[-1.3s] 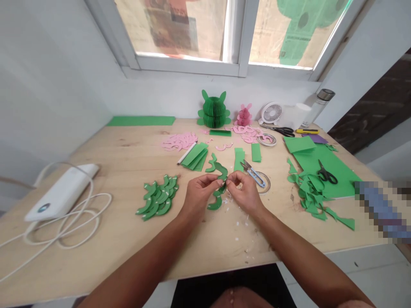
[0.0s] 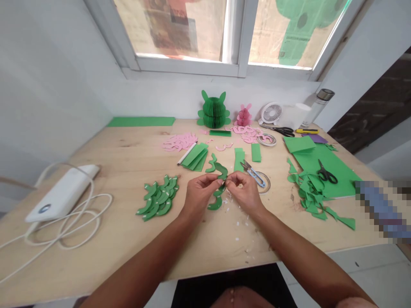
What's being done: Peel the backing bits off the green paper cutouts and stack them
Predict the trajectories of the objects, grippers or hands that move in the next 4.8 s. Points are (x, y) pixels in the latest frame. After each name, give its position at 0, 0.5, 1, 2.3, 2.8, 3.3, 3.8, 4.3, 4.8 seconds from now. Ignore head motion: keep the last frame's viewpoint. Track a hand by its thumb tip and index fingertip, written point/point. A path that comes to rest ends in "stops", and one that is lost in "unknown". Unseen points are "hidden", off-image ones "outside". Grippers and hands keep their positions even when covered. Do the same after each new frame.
green wavy paper cutout: (223, 172) (223, 172) (222, 171) (222, 173) (220, 175) (216, 171) (224, 166) stops
left hand: (225, 182)/(222, 179) (223, 182)/(222, 180) (222, 182)/(222, 179) (224, 182)/(222, 181) (218, 177)/(214, 176) (215, 174)/(210, 174) (220, 177)/(221, 173) (223, 182)/(222, 175) (221, 181)/(220, 176)
right hand: (228, 183)/(227, 186) (228, 182)/(227, 185) (227, 182)/(227, 184) (230, 183)/(229, 185) (235, 178)/(232, 176) (232, 177)/(230, 177) (230, 174)/(232, 177) (232, 173)/(233, 175) (229, 178)/(231, 175)

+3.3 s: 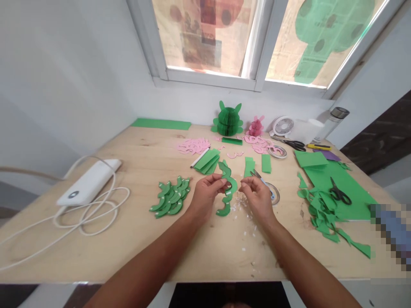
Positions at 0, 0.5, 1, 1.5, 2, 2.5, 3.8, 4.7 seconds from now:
green wavy paper cutout: (229, 178) (237, 174) (239, 172) (236, 172) (236, 172) (232, 175) stops
left hand: (228, 180)/(224, 179) (233, 184)/(233, 180) (235, 189)/(233, 182) (232, 188)/(232, 183) (233, 186)/(234, 185) (232, 187)/(232, 187) (234, 189)/(233, 191) (234, 189)/(234, 191)
right hand: (243, 185)/(241, 185) (242, 182)/(243, 185) (244, 182)/(244, 183) (240, 186)/(242, 183) (241, 187)/(243, 184) (239, 188)/(240, 183) (237, 191)/(237, 193) (237, 192)/(238, 194)

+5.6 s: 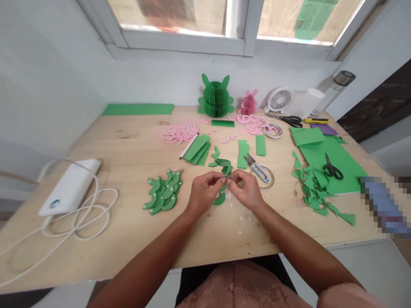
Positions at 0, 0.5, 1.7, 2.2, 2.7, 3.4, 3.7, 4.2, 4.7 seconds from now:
green wavy paper cutout: (225, 168) (224, 166) (226, 168) (225, 166) (216, 161) (227, 168) (238, 163) stops
green wavy paper cutout: (221, 195) (221, 195) (221, 195) (221, 195) (221, 195) (221, 195) (221, 195) (222, 194) (214, 180)
left hand: (227, 181)/(226, 182) (224, 179)/(224, 178) (225, 181)/(227, 182) (226, 180)/(226, 180) (218, 172)/(218, 172) (228, 185)/(227, 186) (221, 181)/(221, 180) (215, 192)/(219, 193) (209, 180)/(211, 178)
right hand: (230, 182)/(231, 184) (231, 181)/(230, 183) (230, 181)/(228, 184) (230, 181)/(229, 183) (236, 182)/(231, 184) (233, 174)/(232, 173) (240, 168)/(240, 169) stops

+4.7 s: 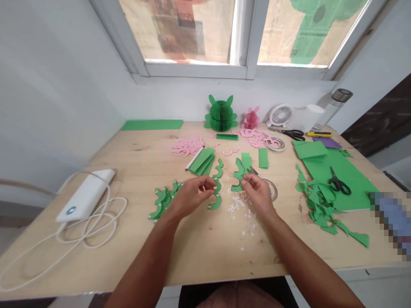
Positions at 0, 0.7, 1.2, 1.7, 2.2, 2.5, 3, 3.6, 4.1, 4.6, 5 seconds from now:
green wavy paper cutout: (239, 175) (236, 176) (233, 177) (233, 178) (234, 178) (234, 178) (237, 174) (234, 178) (231, 179) (238, 175) (238, 176)
green wavy paper cutout: (217, 192) (226, 186) (223, 182) (213, 184) (212, 185) (212, 184) (209, 184) (213, 187) (210, 187) (213, 183) (213, 183)
left hand: (212, 191)/(214, 190) (228, 184)/(226, 177) (227, 183)/(225, 179) (227, 181)/(224, 182) (228, 182)/(225, 182) (227, 181)/(224, 182) (223, 181)/(222, 181) (229, 183)/(227, 184) (226, 181)/(225, 182) (226, 179)/(226, 178) (231, 184)/(229, 174)
right hand: (241, 180)/(241, 182) (238, 184)/(237, 185) (236, 185)/(234, 186) (235, 185)/(234, 185) (236, 186)/(235, 185) (237, 185)/(236, 182) (238, 183)/(239, 180) (238, 188)/(236, 188) (237, 188)/(233, 187) (239, 186)/(238, 185) (239, 185)/(239, 184)

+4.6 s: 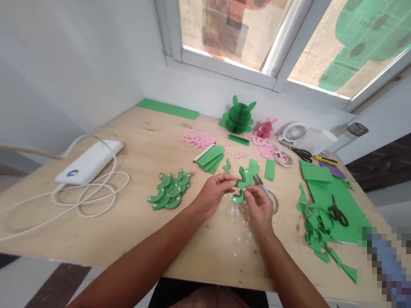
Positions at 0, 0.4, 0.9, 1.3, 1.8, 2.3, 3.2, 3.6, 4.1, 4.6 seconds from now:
left hand: (239, 183)/(237, 182) (242, 188)/(241, 179) (241, 190)/(242, 182) (241, 189)/(243, 183) (241, 191)/(243, 183) (241, 192)/(243, 185) (241, 189)/(242, 185) stops

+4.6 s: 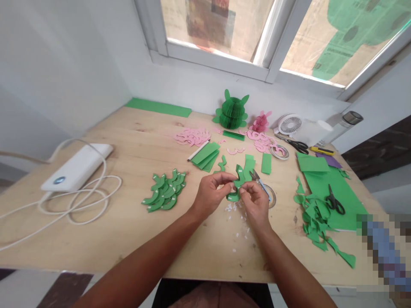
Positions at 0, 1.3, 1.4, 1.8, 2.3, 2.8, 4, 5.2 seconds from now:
left hand: (235, 185)/(237, 181) (234, 182)/(230, 174) (233, 182)/(229, 173) (233, 181)/(229, 172) (235, 184)/(231, 176) (237, 186)/(235, 174) (235, 183)/(231, 179) (236, 184)/(233, 175)

